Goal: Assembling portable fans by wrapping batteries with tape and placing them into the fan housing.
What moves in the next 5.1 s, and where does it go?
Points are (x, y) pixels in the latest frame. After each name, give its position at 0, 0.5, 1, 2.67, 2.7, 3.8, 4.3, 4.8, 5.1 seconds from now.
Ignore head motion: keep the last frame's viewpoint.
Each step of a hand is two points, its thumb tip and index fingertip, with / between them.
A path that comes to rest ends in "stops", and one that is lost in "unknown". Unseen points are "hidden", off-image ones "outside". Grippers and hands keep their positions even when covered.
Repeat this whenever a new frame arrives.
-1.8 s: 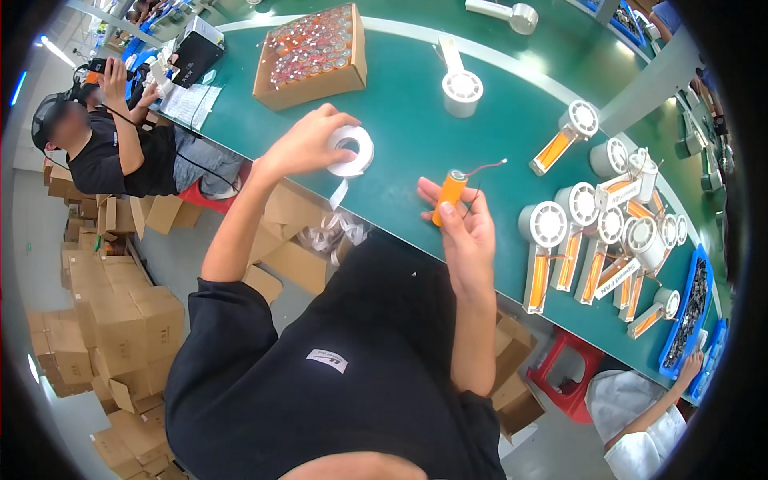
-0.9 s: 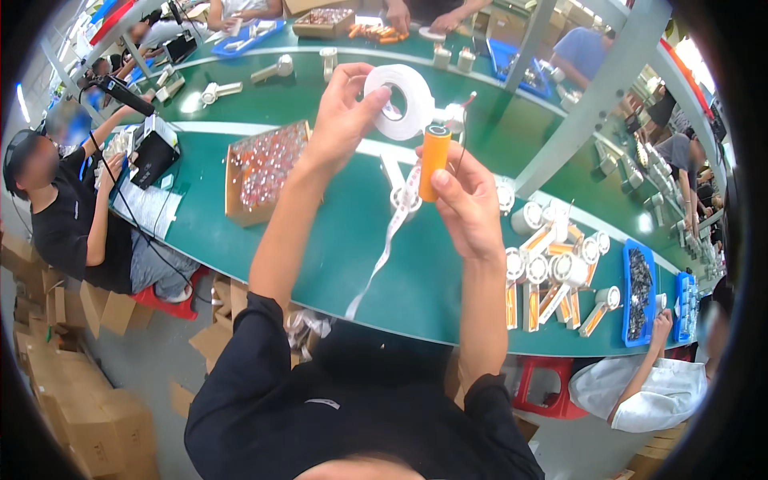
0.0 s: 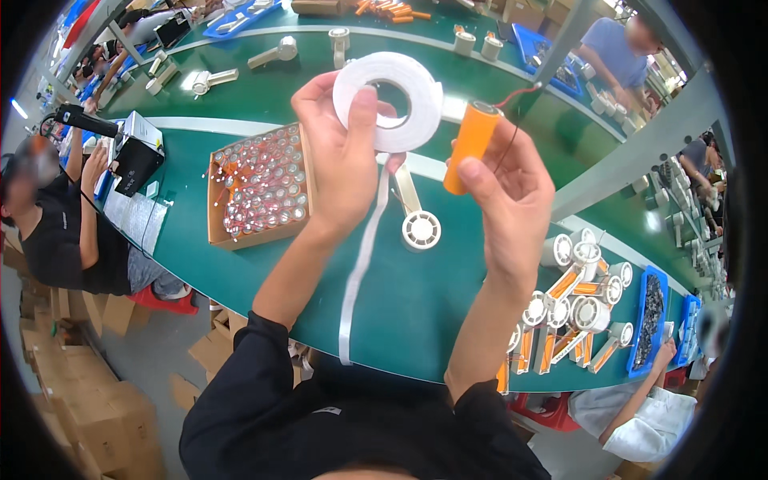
white tape roll: (388, 102) (404, 121) (427, 120) (364, 265) (361, 266) hidden hidden (340, 257) (340, 257)
orange battery with wire: (470, 148) (475, 152) (492, 145) (569, 150) (573, 152) (521, 197) (522, 238) (489, 333) (439, 378)
white fan housing: (455, 110) (455, 110) (455, 110) (455, 110) (455, 110) (508, 133) (498, 141) (406, 307) (406, 320)
left hand: (363, 90)/(346, 82) (385, 107)/(360, 91) (409, 124)/(371, 93) (360, 270)/(348, 241) (357, 275)/(347, 249) (530, 163)/(528, 123) (501, 111)/(496, 100) (368, 284)/(379, 265) (399, 312)/(380, 280)
right hand: (465, 159)/(476, 120) (465, 169)/(477, 126) (477, 158)/(489, 122) (598, 179)/(586, 148) (597, 179)/(585, 147) (559, 237)/(490, 134) (555, 275)/(499, 163) (483, 345)/(508, 297) (427, 392)/(447, 353)

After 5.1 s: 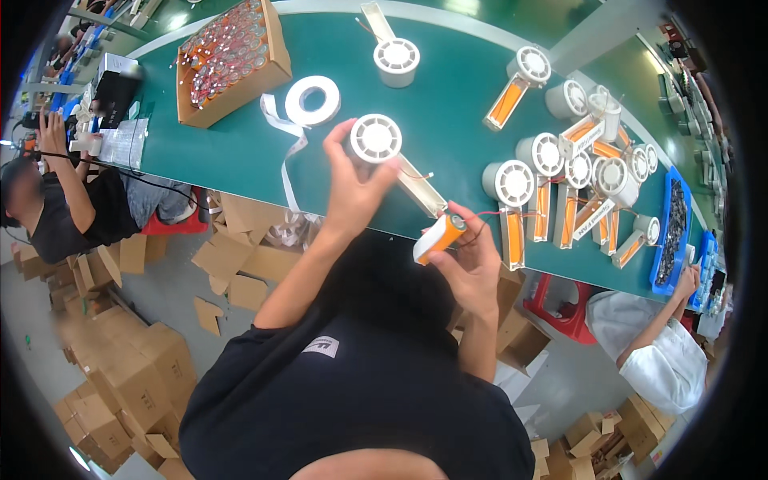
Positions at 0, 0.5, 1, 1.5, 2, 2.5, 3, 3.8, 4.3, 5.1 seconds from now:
orange battery with wire: (439, 238) (436, 251) (448, 202) (409, 196) (399, 194) (396, 198) (403, 201) (421, 203) (408, 187) hidden
white fan housing: (392, 160) (399, 166) (380, 167) (348, 164) (348, 161) (358, 163) (372, 165) (400, 170) (392, 163) (642, 298)
left hand: (384, 152)/(362, 123) (420, 159)/(376, 119) (411, 157)/(383, 122) (416, 159)/(387, 125) (416, 163)/(387, 125) (411, 158)/(383, 125) (413, 158)/(385, 126) (399, 151)/(379, 119) (379, 146)/(362, 117) (248, 101)/(242, 89)
right hand: (425, 255)/(448, 206) (426, 270)/(440, 222) (463, 217)/(494, 179) (444, 221)/(459, 177) (434, 219)/(428, 178) (434, 222)/(423, 191) (444, 224)/(423, 192) (447, 218)/(425, 194) (413, 222)/(413, 183) (609, 310)/(632, 302)

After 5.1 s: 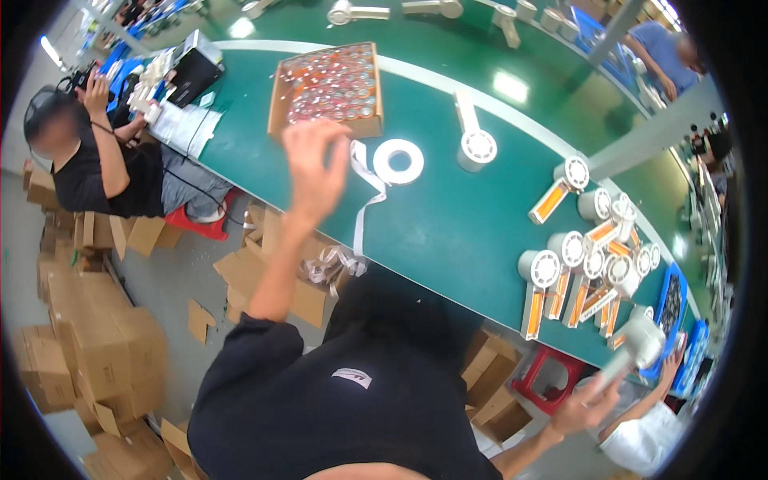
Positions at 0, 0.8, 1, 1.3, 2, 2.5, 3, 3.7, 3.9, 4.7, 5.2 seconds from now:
white tape roll: (398, 161) (398, 161) (398, 161) (398, 161) (398, 163) (440, 154) (409, 87) (289, 64) (370, 173) (430, 247) (442, 240)
orange battery with wire: hidden (281, 91) (296, 96) (427, 211) (469, 258) (461, 256) (443, 276) (443, 308) (485, 271) (476, 275) (506, 260)
left hand: (346, 144)/(344, 131) (267, 67)/(258, 76) (277, 66)/(265, 78) (409, 155)/(382, 162) (399, 146)/(425, 129) (433, 143)/(425, 122) (396, 91)/(400, 82) (262, 76)/(297, 57) (346, 175)/(350, 157) (414, 251)/(420, 235) (440, 261)/(440, 238)
right hand: (601, 379)/(621, 373) (630, 353)/(637, 352) (639, 368)/(647, 370) (508, 300)/(504, 290) (458, 252)/(471, 243) (451, 263)/(460, 242) (429, 283)/(440, 264) (423, 323)/(441, 299) (475, 282)/(478, 260) (463, 286)/(482, 255) (485, 270)/(506, 238)

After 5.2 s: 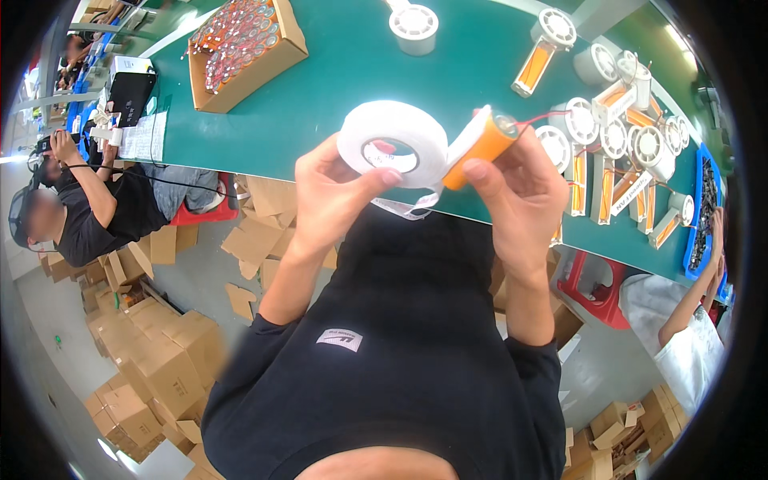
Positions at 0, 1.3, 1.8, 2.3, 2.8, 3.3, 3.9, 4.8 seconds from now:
white tape roll: (392, 144) (402, 131) (344, 145) (320, 103) (315, 107) stops
orange battery with wire: (481, 149) (503, 125) (601, 77) (535, 93) (535, 151) (532, 164) (535, 158) (468, 136)
white fan housing: (410, 23) (410, 23) (410, 23) (410, 23) (405, 13) (426, 98) (442, 115) (471, 132)
left hand: (398, 171)/(390, 143) (431, 157)/(435, 133) (364, 163)/(363, 146) (304, 86)/(285, 77) (437, 37)/outside (404, 128)/(401, 55) (429, 83)/(423, 81) (429, 88)/(436, 74)
right hand: (453, 169)/(473, 120) (494, 136)/(530, 105) (609, 93)/(612, 61) (567, 104)/(540, 68) (543, 164)/(565, 124) (531, 172)/(559, 133) (526, 165)/(562, 132) (466, 150)/(472, 105)

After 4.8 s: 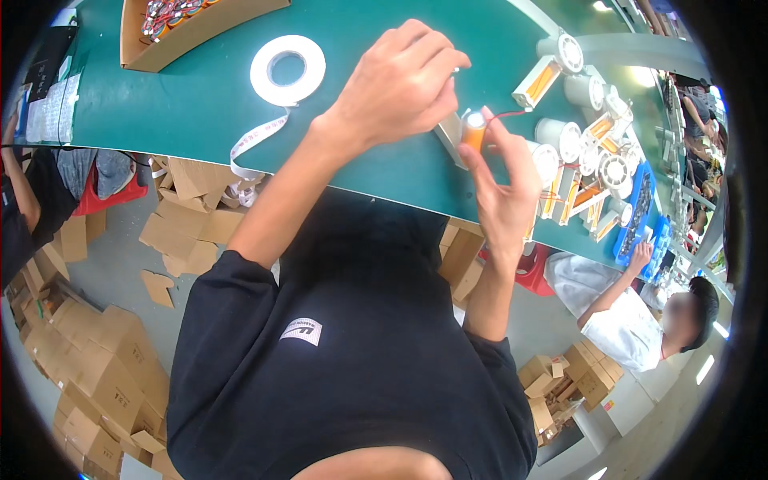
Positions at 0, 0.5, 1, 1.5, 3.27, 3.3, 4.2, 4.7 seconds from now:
orange battery with wire: (473, 137) (445, 129) (447, 136) (444, 136) (606, 245) stops
white fan housing: (442, 118) (437, 113) (433, 112) (427, 114) (614, 239) stops
white fan housing: hidden hidden hidden hidden outside outside (443, 55) (443, 55)
left hand: (440, 76)/(458, 65) (444, 69)/(460, 65) (439, 68)/(457, 65) (436, 66)/(453, 63) outside outside outside outside
right hand: (464, 150)/(489, 110) (452, 158)/(456, 110) (485, 186)/(455, 140) (489, 188)/(465, 160) (603, 250)/(599, 252) (605, 256)/(603, 256) (597, 230)/(599, 216) (593, 231)/(596, 219)

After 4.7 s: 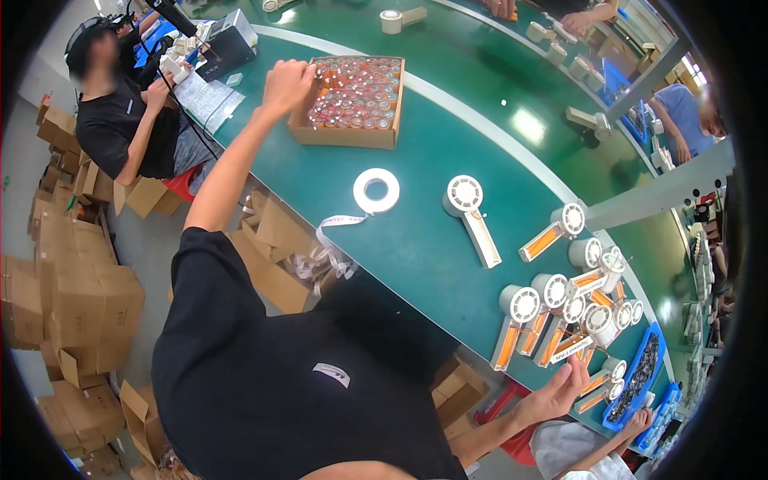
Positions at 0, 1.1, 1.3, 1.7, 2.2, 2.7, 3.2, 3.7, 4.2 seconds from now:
white tape roll: (376, 191) (376, 191) (376, 190) (423, 199) (441, 193) (401, 127) (433, 233) (441, 248) (440, 254)
orange battery with wire: hidden (457, 272) (441, 285) (413, 276) (419, 285) (379, 306) (478, 292) stops
left hand: (313, 68)/(304, 74) (398, 190)/(405, 172) (370, 177)/(390, 160) (418, 189)/(418, 168) (436, 188)/(433, 171) (390, 134)/(401, 135) (415, 234)/(406, 218) (424, 248)/(413, 222) (430, 272)/(441, 233)
right hand: (567, 369)/(572, 360) (443, 274)/(455, 264) (428, 293)/(441, 280) (400, 294)/(411, 267) (403, 306)/(417, 274) (369, 320)/(382, 298) (466, 295)/(485, 273) (461, 294)/(486, 268) (467, 290)/(482, 264)

